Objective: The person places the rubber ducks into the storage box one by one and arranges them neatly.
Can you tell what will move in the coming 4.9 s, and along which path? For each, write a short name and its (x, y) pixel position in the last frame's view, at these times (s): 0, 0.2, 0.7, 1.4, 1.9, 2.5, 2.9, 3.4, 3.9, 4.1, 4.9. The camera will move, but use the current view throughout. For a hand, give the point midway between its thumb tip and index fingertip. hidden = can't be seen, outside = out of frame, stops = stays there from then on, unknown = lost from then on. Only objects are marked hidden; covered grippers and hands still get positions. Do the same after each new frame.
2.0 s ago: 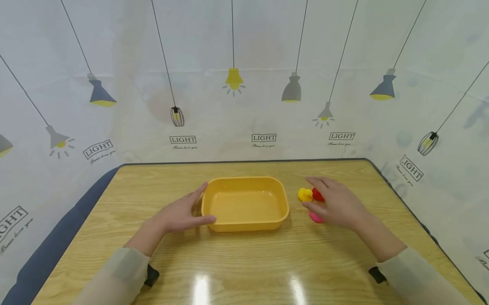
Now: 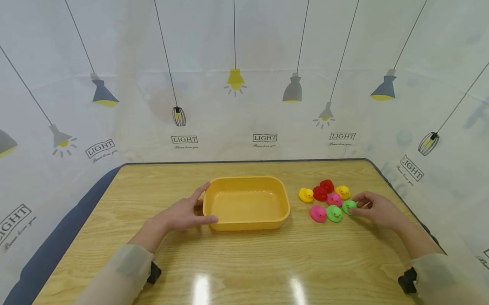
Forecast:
green rubber duck: (350, 207) (350, 206) (338, 195) (284, 191) (253, 196) (227, 199) (220, 201) stops
right hand: (345, 205) (346, 204) (335, 194) (284, 192) (254, 195) (228, 198) (222, 198) stops

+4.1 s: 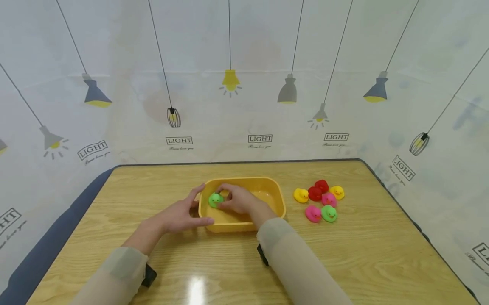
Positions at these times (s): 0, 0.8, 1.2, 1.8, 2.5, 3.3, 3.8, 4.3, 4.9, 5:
right hand: (219, 198) (218, 198) (225, 193) (255, 188) (307, 194) (330, 209) (327, 211) stops

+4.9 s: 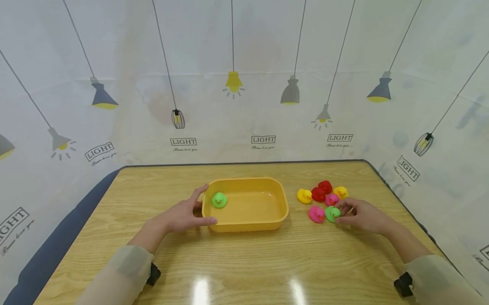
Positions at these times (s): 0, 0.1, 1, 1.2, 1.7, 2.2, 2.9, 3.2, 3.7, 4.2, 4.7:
green rubber duck: (332, 214) (333, 214) (319, 203) (308, 202) (285, 199) (264, 196) (244, 195) (236, 197) stops
right hand: (330, 213) (331, 213) (318, 204) (308, 202) (286, 199) (265, 197) (245, 195) (237, 196) stops

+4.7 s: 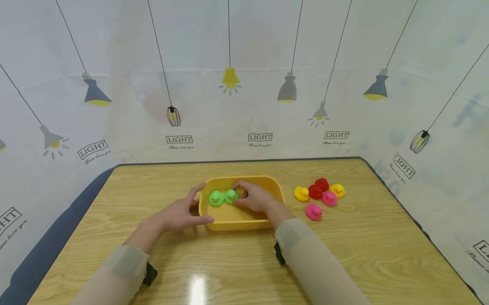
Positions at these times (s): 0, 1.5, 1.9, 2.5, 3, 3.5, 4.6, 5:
right hand: (234, 195) (235, 196) (240, 194) (268, 191) (298, 201) (317, 204) (313, 210) (312, 210)

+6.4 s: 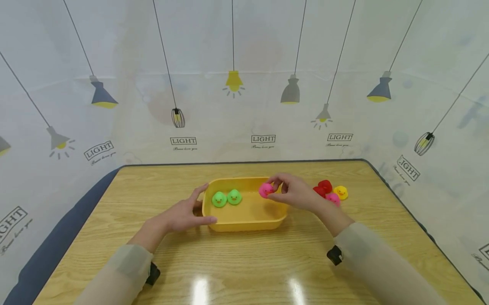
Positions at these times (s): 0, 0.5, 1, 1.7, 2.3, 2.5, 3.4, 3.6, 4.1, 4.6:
pink rubber duck: (267, 191) (250, 192) (250, 199) stops
right hand: (267, 190) (250, 192) (249, 197) (250, 196) (250, 196) (250, 196) (250, 195) (249, 195) (250, 195) (249, 190)

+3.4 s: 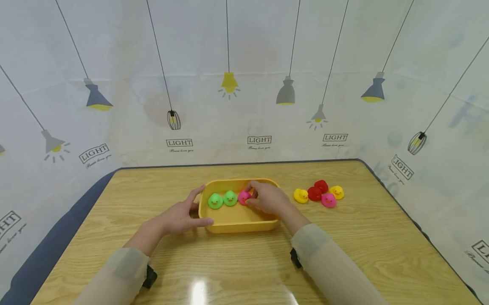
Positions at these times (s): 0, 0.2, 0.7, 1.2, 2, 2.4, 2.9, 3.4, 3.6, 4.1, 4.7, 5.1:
right hand: (246, 196) (246, 196) (246, 196) (245, 191) (283, 195) (311, 201) (334, 202) (331, 200) (328, 199) (323, 199) (324, 202) (326, 203)

